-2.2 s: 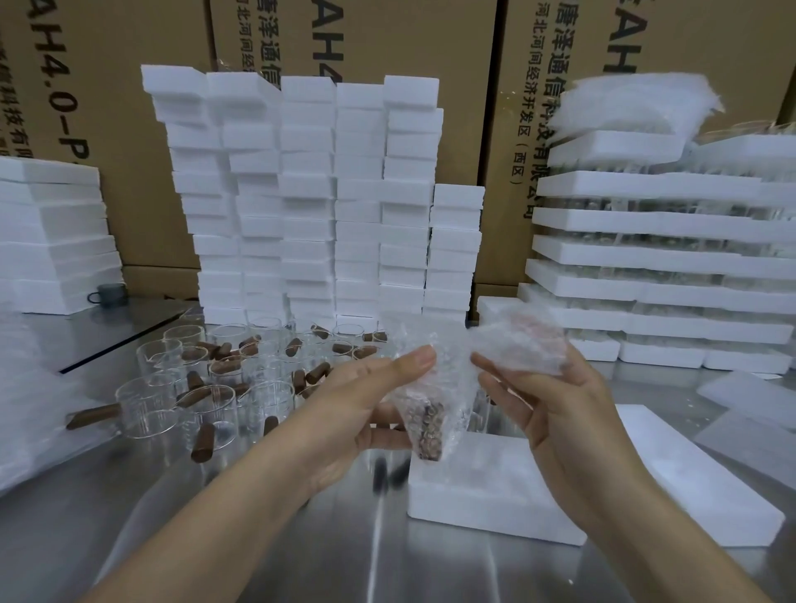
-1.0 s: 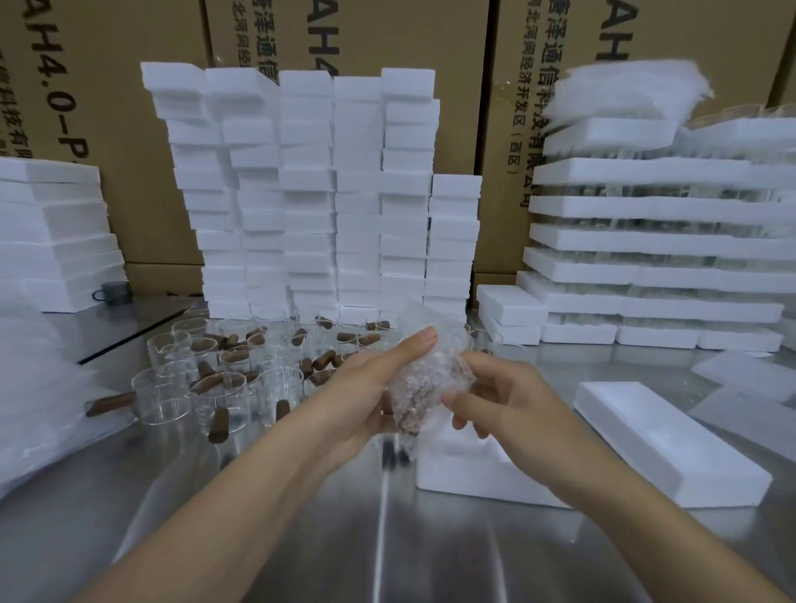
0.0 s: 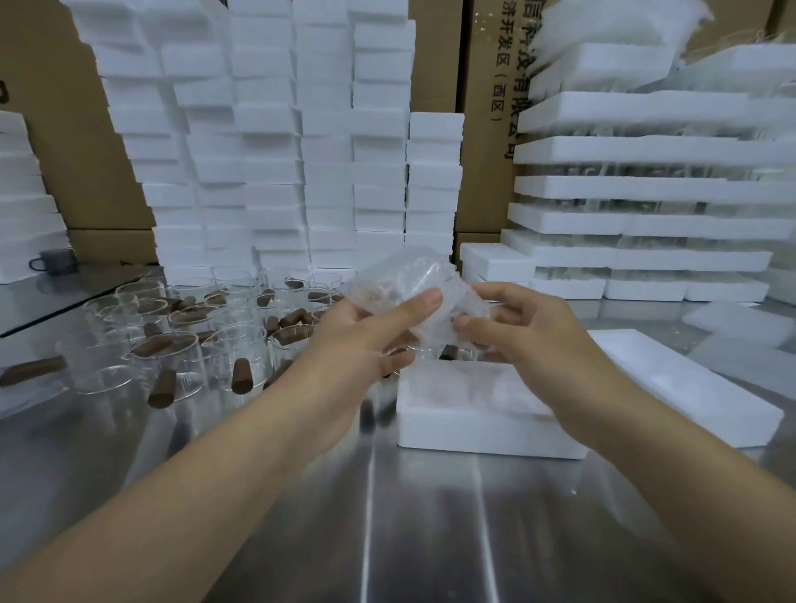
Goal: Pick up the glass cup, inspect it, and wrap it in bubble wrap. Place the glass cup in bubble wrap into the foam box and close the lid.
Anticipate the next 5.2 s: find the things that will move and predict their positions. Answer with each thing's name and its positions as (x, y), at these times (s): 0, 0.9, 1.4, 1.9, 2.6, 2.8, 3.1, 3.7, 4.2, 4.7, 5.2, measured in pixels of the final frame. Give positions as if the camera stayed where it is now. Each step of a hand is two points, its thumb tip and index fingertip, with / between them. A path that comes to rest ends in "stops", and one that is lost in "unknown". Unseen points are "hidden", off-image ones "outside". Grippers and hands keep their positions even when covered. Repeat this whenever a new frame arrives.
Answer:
glass cup with wooden handle: (417, 305) (459, 379) (458, 381) (453, 373) (437, 376) (437, 376) (437, 376) hidden hidden hidden hidden
bubble wrap sheet: (417, 296) (461, 373) (461, 376) (445, 369) (432, 374) (432, 374) (432, 374) hidden hidden hidden hidden
white foam box base: (485, 413) (485, 413) (485, 413) (485, 413) (485, 413) (485, 413) (485, 413) (485, 413) (485, 413) (485, 413) (481, 433)
white foam box lid: (690, 385) (690, 385) (690, 385) (690, 385) (485, 231) (473, 250) (490, 294) (475, 352) (479, 365) (477, 370) (491, 368)
left hand: (435, 297)/(422, 289) (415, 342)/(436, 333) (471, 366)/(465, 334) (453, 365)/(445, 330) (468, 315)/(391, 228) (436, 290)/(373, 219) (449, 324)/(399, 248) (443, 385)/(395, 301) (443, 413)/(402, 321) (439, 423)/(402, 330) (462, 429)/(416, 324)
right hand: (455, 317)/(459, 289) (489, 383)/(513, 373) (485, 381)/(492, 381) (525, 320)/(521, 310) (517, 281)/(497, 242) (533, 283)/(501, 246) (579, 238)/(519, 256) (518, 316)/(502, 303) (504, 327)/(490, 322) (503, 336)/(485, 343) (516, 329)/(492, 335)

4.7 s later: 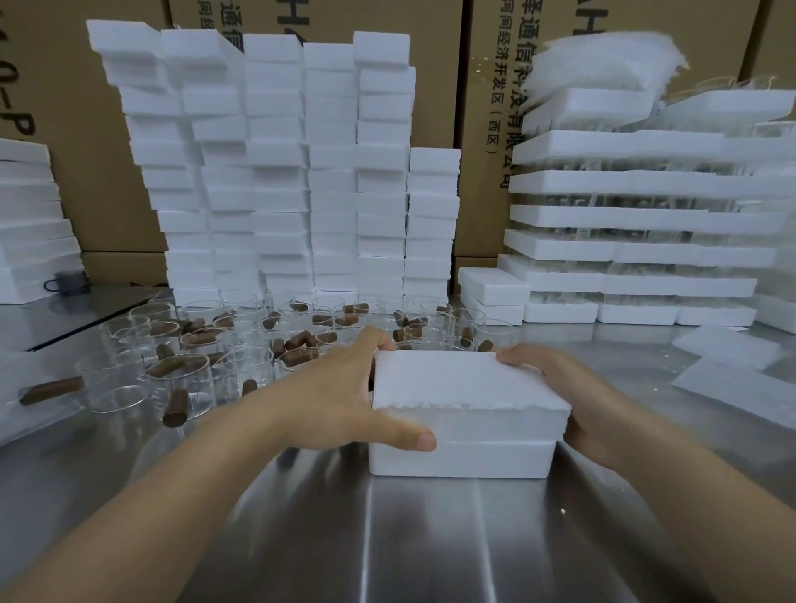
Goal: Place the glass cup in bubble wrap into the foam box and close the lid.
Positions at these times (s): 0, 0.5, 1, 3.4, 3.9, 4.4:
white foam box base: (463, 455) (475, 454) (466, 345) hidden hidden hidden
white foam box lid: (470, 393) (485, 393) (454, 290) hidden hidden hidden
left hand: (435, 442)/(401, 354) (456, 449)/(415, 348) (428, 325)/(414, 314) unknown
right hand: (497, 360)/(480, 366) (508, 354)/(486, 359) (559, 275)/(488, 286) unknown

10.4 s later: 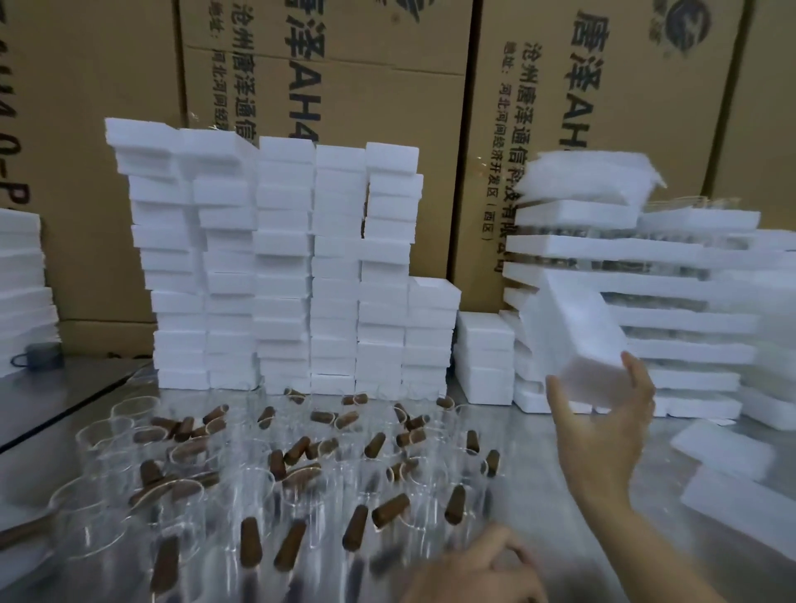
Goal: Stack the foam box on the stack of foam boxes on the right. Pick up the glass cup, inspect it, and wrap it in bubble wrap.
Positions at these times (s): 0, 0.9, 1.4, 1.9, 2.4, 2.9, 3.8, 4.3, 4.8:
bubble wrap sheet: hidden hidden outside outside (525, 551) outside outside outside outside
glass cup with wooden handle: (500, 450) (500, 450) (500, 450) (500, 450) (500, 450) (500, 450) (507, 465) (524, 428) (445, 444)

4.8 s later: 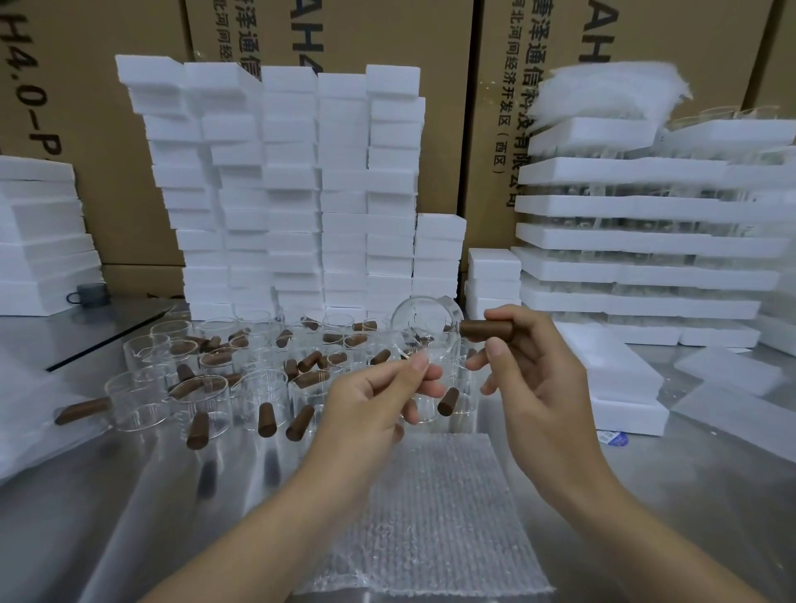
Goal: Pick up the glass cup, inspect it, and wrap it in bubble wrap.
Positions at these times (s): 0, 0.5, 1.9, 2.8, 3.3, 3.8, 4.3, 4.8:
glass cup with wooden handle: (429, 331) (437, 329) (443, 326) (434, 334) (436, 357) (428, 342) (440, 363) (441, 362)
left hand: (419, 350)/(440, 363) (429, 354)/(447, 361) (406, 346)/(423, 398) (404, 345)/(427, 367) (459, 392)/(410, 306) (440, 361)/(403, 321) (459, 394)/(415, 307) (455, 405)/(439, 343)
right hand: (495, 344)/(487, 320) (497, 327)/(489, 300) (508, 313)/(482, 365) (494, 320)/(476, 357) (480, 342)/(479, 357) (441, 377)/(460, 312) (451, 396)/(459, 309) (462, 386)/(453, 325)

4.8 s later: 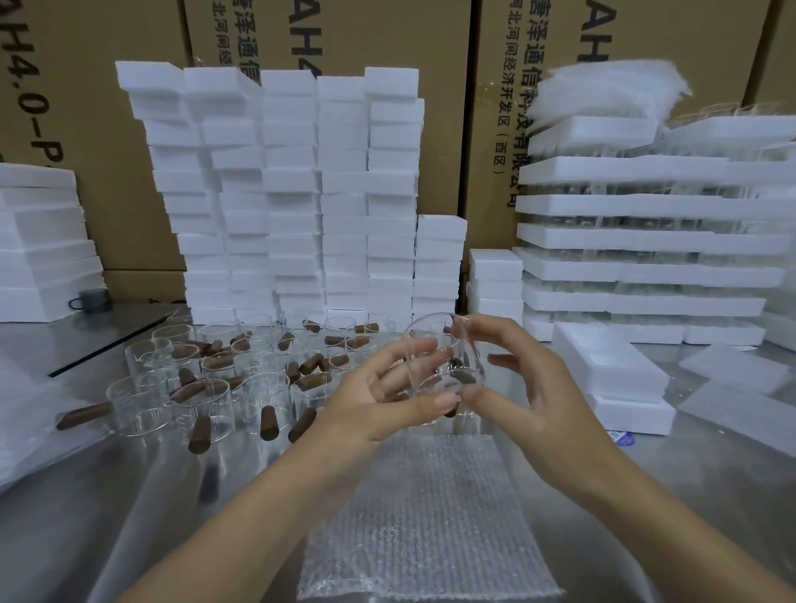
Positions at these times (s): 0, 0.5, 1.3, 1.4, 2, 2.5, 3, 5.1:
bubble wrap sheet: (432, 517) (432, 517) (463, 477) (432, 429) (401, 399) (432, 359) (443, 299) (415, 363)
glass cup with wooden handle: (444, 361) (436, 368) (503, 300) (483, 298) (440, 373) (456, 357) (430, 342) (389, 366)
left hand: (458, 405)/(442, 343) (446, 405)/(427, 333) (465, 414)/(451, 435) (430, 362)/(429, 380) (359, 304)/(369, 327) (474, 388)/(469, 386) (394, 307)/(344, 247) (373, 325)/(380, 324)
right hand: (465, 387)/(455, 325) (472, 386)/(454, 344) (514, 327)/(499, 342) (496, 331)/(483, 350) (472, 376)/(471, 391) (469, 386)/(475, 407) (488, 368)/(495, 373) (456, 399)/(466, 427)

